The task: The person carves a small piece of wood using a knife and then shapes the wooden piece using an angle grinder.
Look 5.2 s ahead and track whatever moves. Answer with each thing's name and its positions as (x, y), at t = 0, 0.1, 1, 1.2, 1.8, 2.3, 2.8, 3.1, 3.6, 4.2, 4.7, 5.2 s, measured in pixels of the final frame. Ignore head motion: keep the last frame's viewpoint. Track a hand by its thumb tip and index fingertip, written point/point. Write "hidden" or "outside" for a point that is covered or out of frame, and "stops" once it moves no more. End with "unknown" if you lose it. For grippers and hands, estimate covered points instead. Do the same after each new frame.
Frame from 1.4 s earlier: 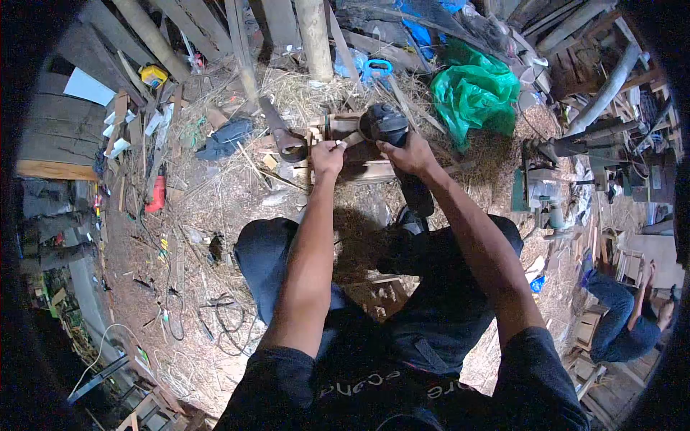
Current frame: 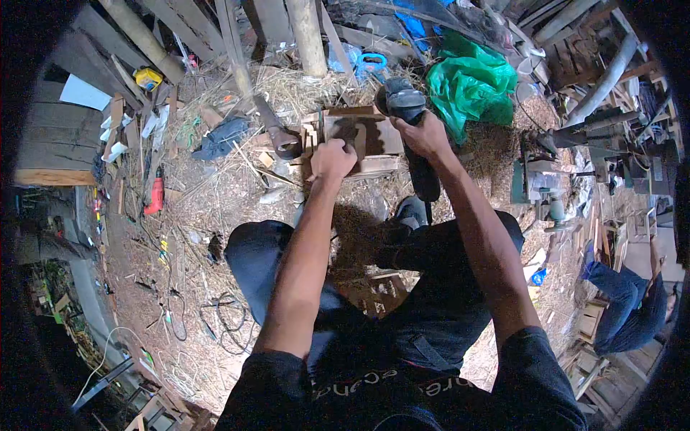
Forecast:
black angle grinder: (415, 131) (419, 131) (415, 137) (400, 151) (403, 151) (395, 154) (411, 148) (399, 155) (406, 156) (405, 158) (409, 157) (401, 150)
right hand: (393, 121)/(411, 121) (396, 120)/(414, 121) (397, 128)/(411, 122) (385, 145)/(397, 135) (387, 145)/(400, 138) (376, 154)/(391, 142) (394, 141)/(406, 133) (382, 156)/(391, 142) (389, 150)/(402, 138) (390, 153)/(401, 140) (390, 152)/(404, 142) (382, 142)/(396, 137)

